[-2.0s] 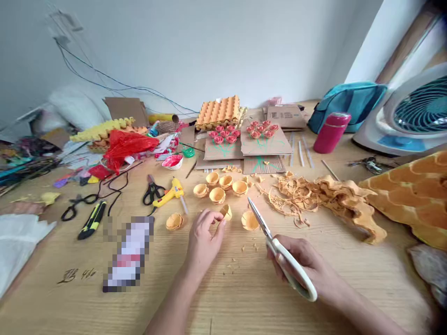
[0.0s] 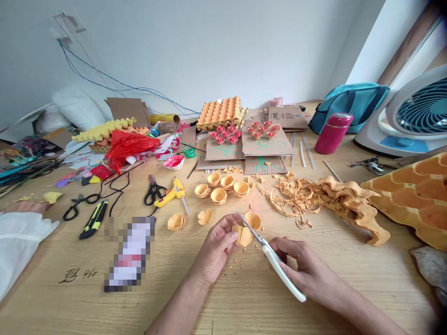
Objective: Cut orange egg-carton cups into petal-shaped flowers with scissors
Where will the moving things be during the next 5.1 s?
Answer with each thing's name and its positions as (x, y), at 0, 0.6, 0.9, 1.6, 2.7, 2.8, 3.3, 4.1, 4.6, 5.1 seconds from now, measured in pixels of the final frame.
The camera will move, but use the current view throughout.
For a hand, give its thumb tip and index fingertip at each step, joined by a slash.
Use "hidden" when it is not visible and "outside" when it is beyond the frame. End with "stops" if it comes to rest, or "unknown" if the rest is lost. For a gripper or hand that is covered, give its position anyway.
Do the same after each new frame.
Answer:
orange egg-carton cup: (242, 235) (242, 231) (239, 229) (244, 236) (248, 240) (248, 240) (246, 241) (245, 245) (242, 242) (248, 242)
left hand: (240, 232)/(242, 221) (242, 230)/(239, 230) (241, 227)/(237, 230) (249, 234)/(246, 236) (252, 239)/(251, 241) (251, 239)/(251, 241) (251, 241)/(249, 245) (249, 245)/(249, 249) (246, 242)/(241, 248) (247, 239)/(246, 239)
right hand: (266, 259)/(278, 271) (269, 257)/(281, 269) (271, 260)/(275, 261) (267, 262)/(270, 255) (267, 272)/(274, 266) (267, 272)/(274, 267) (268, 272)/(275, 266) (270, 275)/(278, 269) (269, 266)/(277, 270) (271, 259)/(280, 266)

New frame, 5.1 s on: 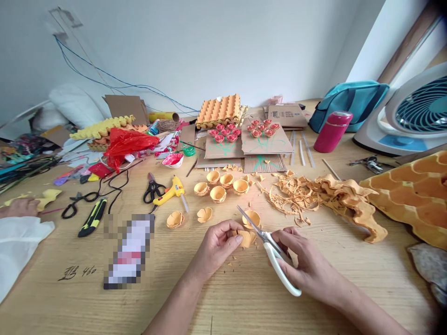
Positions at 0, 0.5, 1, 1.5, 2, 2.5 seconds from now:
left hand: (246, 236)/(245, 237) (248, 237)/(242, 239) (246, 238)/(241, 240) (247, 240)/(239, 242) (244, 240)/(240, 243) (245, 240)/(237, 245)
right hand: (269, 256)/(278, 262) (267, 266)/(272, 261) (267, 267)/(277, 265) (267, 268)/(276, 263) (268, 269)/(277, 264) (269, 265)/(279, 269)

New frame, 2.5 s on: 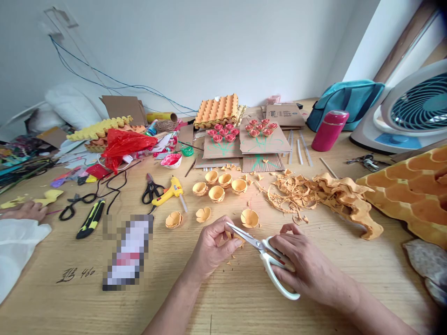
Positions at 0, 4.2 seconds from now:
white-handled scissors: (265, 250) (268, 217)
orange egg-carton cup: (237, 239) (246, 246)
right hand: (268, 263)/(277, 267) (252, 239)/(254, 229)

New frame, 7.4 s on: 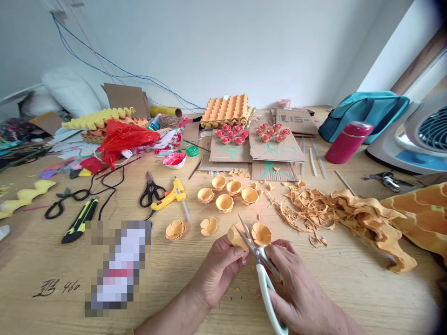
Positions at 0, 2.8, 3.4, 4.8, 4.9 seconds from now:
white-handled scissors: (261, 263) (288, 237) (270, 253) (259, 257) (260, 257)
orange egg-carton cup: (238, 236) (262, 257) (244, 243) stops
left hand: (245, 248)/(244, 252) (259, 287)/(257, 256) (240, 244)/(236, 248) (241, 242)/(241, 243) (242, 243)/(243, 245)
right hand: (260, 284)/(266, 281) (269, 263)/(274, 252) (260, 268)/(276, 275) (263, 269)/(268, 270) (262, 271)/(267, 269)

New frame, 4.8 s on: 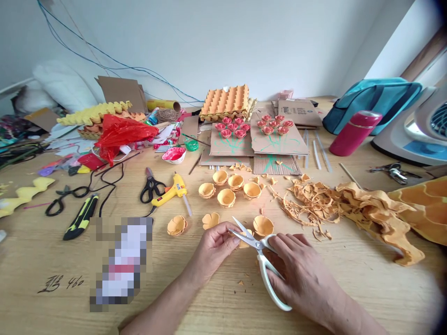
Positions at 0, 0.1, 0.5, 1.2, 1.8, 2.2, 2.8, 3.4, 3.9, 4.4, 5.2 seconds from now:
white-handled scissors: (263, 251) (263, 252) (261, 254) (262, 259) (261, 260) (261, 262) (262, 257) (264, 258) (261, 254) (260, 254) (262, 263)
orange egg-carton cup: (243, 239) (245, 241) (247, 243) (247, 245) (246, 247) (245, 247) (240, 243) (235, 242) stops
left hand: (245, 237)/(244, 238) (245, 238)/(246, 240) (249, 243)/(246, 247) (249, 244)/(249, 247) (242, 246)/(244, 251) (240, 246)/(243, 253) (244, 243)/(241, 241) (236, 236)/(236, 242) (239, 238)/(239, 240) (238, 239)/(240, 242) (240, 242)/(240, 247)
right hand: (266, 263)/(271, 264) (265, 265)/(271, 264) (264, 273)/(265, 260) (265, 277)/(268, 268) (262, 279)/(266, 266) (263, 280)/(269, 272) (261, 266)/(270, 276) (264, 270)/(272, 277) (264, 270)/(269, 267) (263, 271)/(269, 267) (263, 280)/(273, 280)

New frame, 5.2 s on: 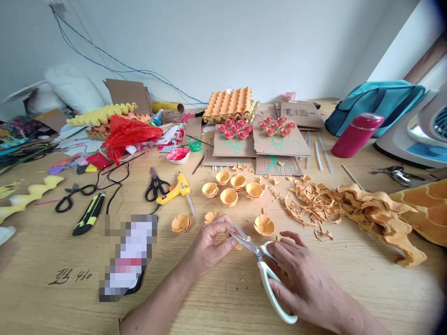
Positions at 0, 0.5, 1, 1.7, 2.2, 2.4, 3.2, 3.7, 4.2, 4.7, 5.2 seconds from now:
white-handled scissors: (264, 261) (264, 263) (267, 253) (277, 234) (283, 234) (281, 236) (274, 248) (265, 257) (264, 256) (264, 257) (265, 260)
orange egg-carton cup: (239, 242) (240, 243) (243, 239) (253, 271) (257, 260) (255, 252) (248, 239) (234, 228) (239, 234) stops
left hand: (243, 239)/(242, 244) (241, 240)/(241, 249) (242, 240)/(243, 244) (262, 269)/(255, 258) (269, 290)/(265, 244) (267, 283)/(263, 239) (254, 252)/(248, 224) (239, 237)/(233, 215) (246, 243)/(239, 222) (246, 245)/(240, 225) (245, 245)/(238, 221)
right hand: (264, 277)/(275, 277) (265, 280)/(274, 279) (266, 261)/(274, 272) (264, 261)/(263, 243) (266, 260)/(268, 246) (265, 260)/(266, 243) (264, 265)/(270, 263) (258, 271)/(271, 275) (259, 275)/(265, 269) (261, 281)/(264, 268) (263, 278)/(270, 276)

